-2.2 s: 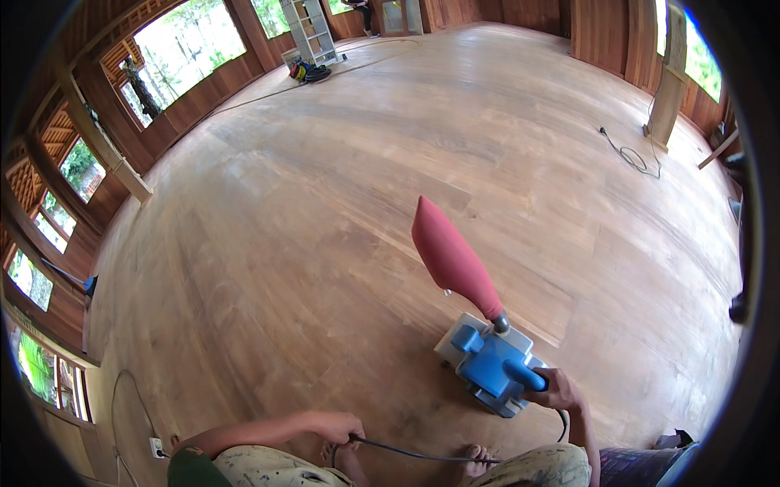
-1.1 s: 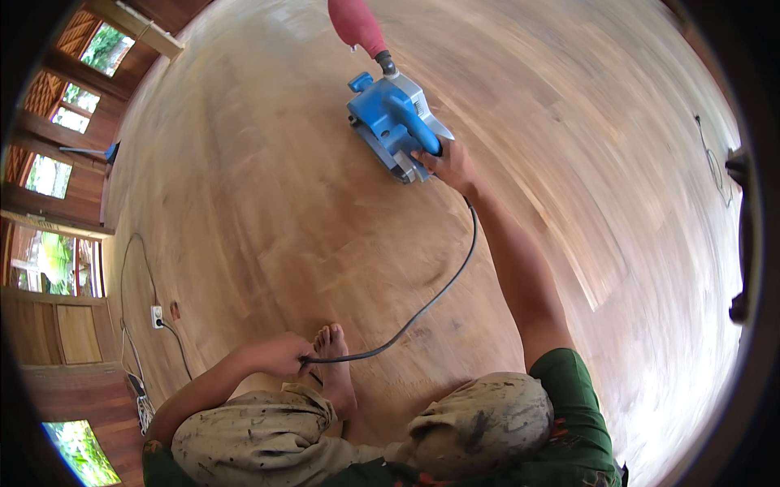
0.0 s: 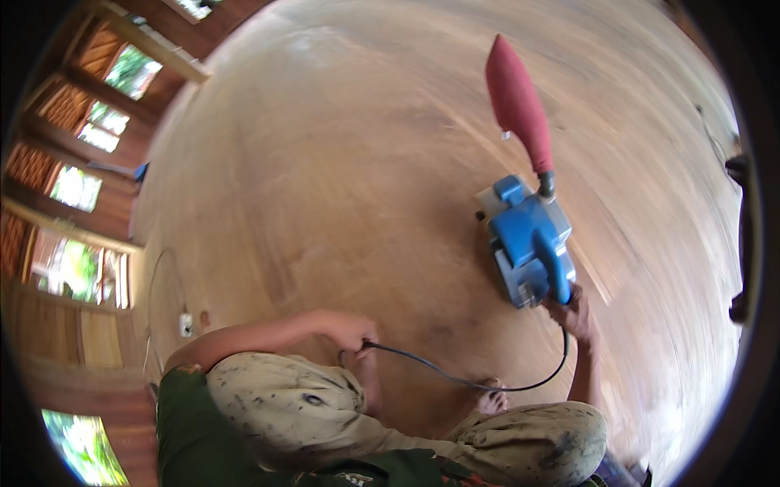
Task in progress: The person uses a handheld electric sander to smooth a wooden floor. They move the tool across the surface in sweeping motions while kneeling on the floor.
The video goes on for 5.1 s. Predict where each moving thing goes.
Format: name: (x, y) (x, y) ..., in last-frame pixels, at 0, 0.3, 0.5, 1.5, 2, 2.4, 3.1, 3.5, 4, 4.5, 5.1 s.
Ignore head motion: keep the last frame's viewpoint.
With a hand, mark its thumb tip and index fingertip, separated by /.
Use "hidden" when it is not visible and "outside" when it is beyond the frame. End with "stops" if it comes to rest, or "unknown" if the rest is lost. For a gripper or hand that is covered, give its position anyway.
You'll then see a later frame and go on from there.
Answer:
blue belt sander with red dust bag: (529, 241) (452, 151) (413, 130) (479, 240) (468, 247) (379, 162) (442, 199) (494, 231) (400, 134) (383, 121) (491, 217)
black power cord: (475, 385) (471, 303) (432, 276) (456, 367) (444, 386) (420, 341) (428, 341) (440, 372) (413, 302) (399, 279) (444, 366)
left hand: (354, 353)/(357, 356) (347, 350)/(349, 349) (342, 367)/(344, 367) (324, 346)/(327, 352) (324, 351)/(328, 356) (313, 363)/(322, 368) (275, 352)/(275, 355) (297, 351)/(299, 356) (295, 359)/(305, 363) (289, 363)/(305, 367) (308, 349)/(307, 352)
right hand: (549, 301)/(553, 300) (484, 188)/(485, 188) (435, 155)/(439, 155) (517, 295)/(523, 285) (497, 303)/(502, 295) (398, 192)/(408, 187) (467, 244)/(475, 240) (515, 283)/(524, 280) (419, 163)/(427, 160) (400, 148)/(410, 140) (517, 280)/(522, 267)

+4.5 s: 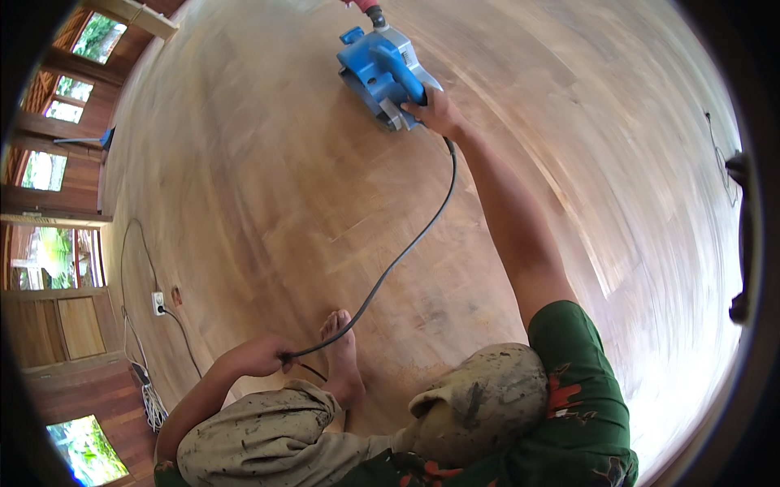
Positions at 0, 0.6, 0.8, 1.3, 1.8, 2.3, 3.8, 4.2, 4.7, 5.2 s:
blue belt sander with red dust bag: (383, 73) (512, 204) (547, 252) (526, 166) (473, 141) (503, 172) (416, 130) (429, 176) (431, 143) (449, 138)
black power cord: (396, 261) (443, 353) (452, 373) (454, 329) (427, 315) (448, 337) (434, 344) (390, 358) (412, 326) (424, 308)
left hand: (278, 362)/(296, 364) (296, 342)/(295, 344) (307, 344)/(307, 345) (299, 346)/(302, 350) (278, 379)/(281, 379) (291, 348)/(293, 347) (305, 352)/(304, 348) (298, 338)/(296, 334) (314, 335)/(311, 332) (316, 335)/(315, 330)
right hand: (402, 107)/(414, 97) (534, 278)/(540, 263) (556, 326)/(563, 306) (537, 223)/(539, 221) (489, 186)/(496, 189) (523, 231)/(528, 228) (421, 178)/(426, 165) (428, 236)/(435, 218) (448, 193)/(451, 176) (470, 187)/(477, 177)

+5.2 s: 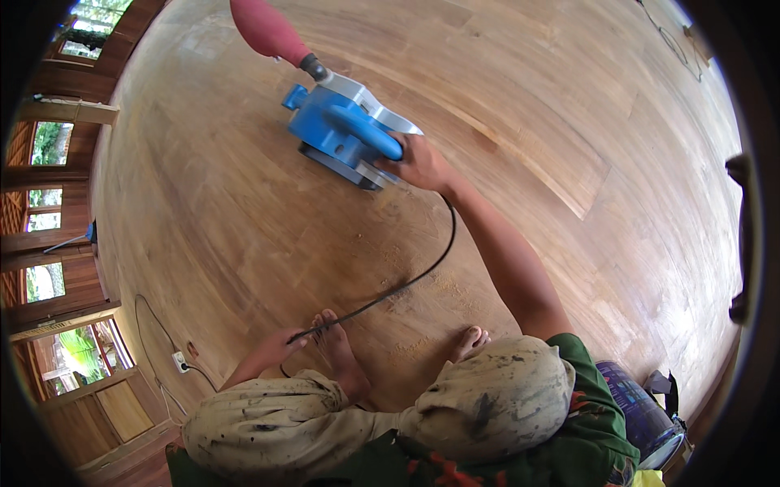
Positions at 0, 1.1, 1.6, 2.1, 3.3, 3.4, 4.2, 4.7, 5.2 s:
blue belt sander with red dust bag: (344, 130) (356, 117) (340, 105) (341, 96) (290, 76) (291, 77) (423, 152) (331, 78) (264, 52)
black power cord: (397, 289) (395, 306) (390, 272) (401, 235) (359, 178) (359, 175) (403, 279) (372, 195) (328, 137)
left hand: (305, 342)/(306, 338) (271, 240)/(255, 236) (245, 228)/(240, 247) (272, 249)/(264, 266) unknown
right hand: (378, 165)/(386, 153) (394, 155)/(404, 152) (374, 144)/(384, 141) (373, 133)/(382, 130) (294, 75)/(304, 71) (299, 81)/(309, 75) (447, 203)/(457, 200) (358, 103)/(369, 106) (278, 62)/(286, 63)

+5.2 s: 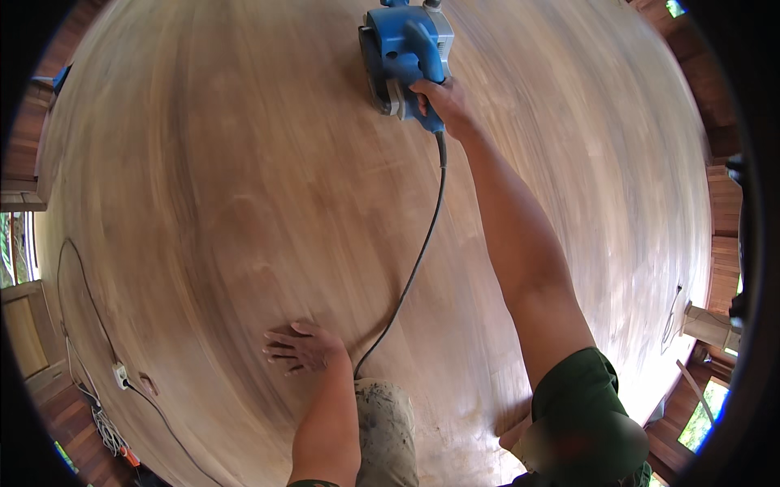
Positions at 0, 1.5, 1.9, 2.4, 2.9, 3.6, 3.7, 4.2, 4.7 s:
blue belt sander with red dust bag: (405, 51) (427, 60) (462, 64) (479, 128) (494, 200) (500, 247) (485, 188) (389, 35) (377, 42)
black power cord: (420, 256) (462, 297) (485, 322) (474, 365) (458, 392) (442, 403) (449, 388) (418, 239) (432, 249)
right hand: (413, 85)/(421, 96) (443, 104)/(449, 116) (475, 129)/(479, 138) (492, 205)/(494, 217) (502, 285)/(506, 289) (500, 312)/(504, 323) (494, 262)/(498, 276) (396, 56)/(404, 65) (385, 59)/(397, 73)

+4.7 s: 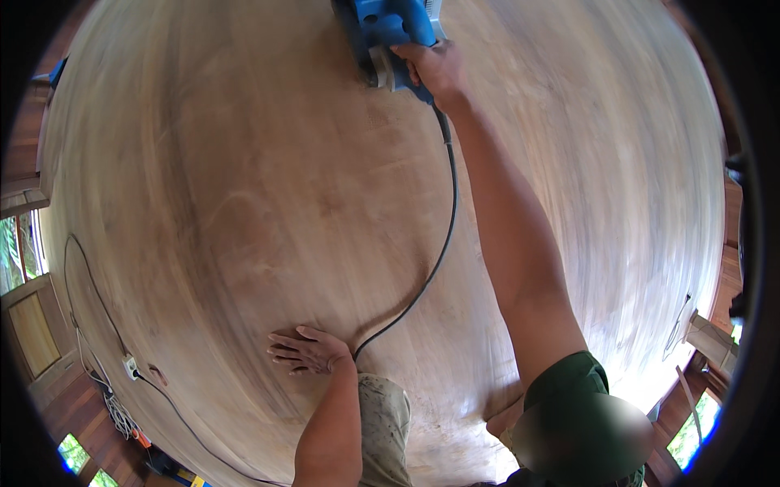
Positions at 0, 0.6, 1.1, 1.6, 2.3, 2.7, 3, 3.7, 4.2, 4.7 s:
blue belt sander with red dust bag: (388, 29) (440, 103) (473, 232) (498, 262) (433, 27) (432, 31) (458, 80) (499, 250) (445, 59) (421, 19)
black power cord: (442, 252) (468, 342) (442, 395) (436, 405) (445, 244) (450, 247) (482, 302) (444, 398) (458, 272) (441, 230)
right hand: (396, 47)/(410, 62) (446, 168)/(455, 182) (479, 310)/(485, 313) (493, 330)/(495, 342) (450, 57)/(455, 70) (448, 62)/(455, 76) (473, 132)/(480, 146) (501, 315)/(505, 328) (461, 101)/(468, 116) (433, 40)/(440, 53)

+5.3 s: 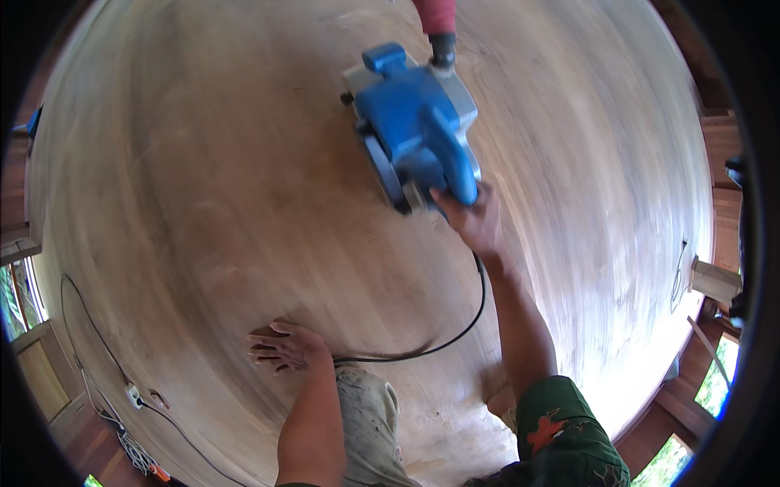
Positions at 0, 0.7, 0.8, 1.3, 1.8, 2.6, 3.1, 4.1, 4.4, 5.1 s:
blue belt sander with red dust bag: (413, 124) (454, 208) (433, 150) (342, 22) (356, 51) (424, 187) (452, 291) (464, 305) (463, 292) (448, 270)
black power cord: (451, 342) (432, 386) (441, 362) (385, 221) (389, 329) (383, 384) (395, 419) (398, 417) (334, 411) (350, 415)
right hand: (437, 191)/(447, 202) (467, 280)/(473, 286) (449, 222)/(455, 231) (342, 40)/(354, 45) (348, 90)/(360, 89) (409, 263)/(415, 253) (436, 366)/(444, 358) (450, 349)/(453, 341) (442, 335)/(441, 317) (443, 311)/(436, 303)

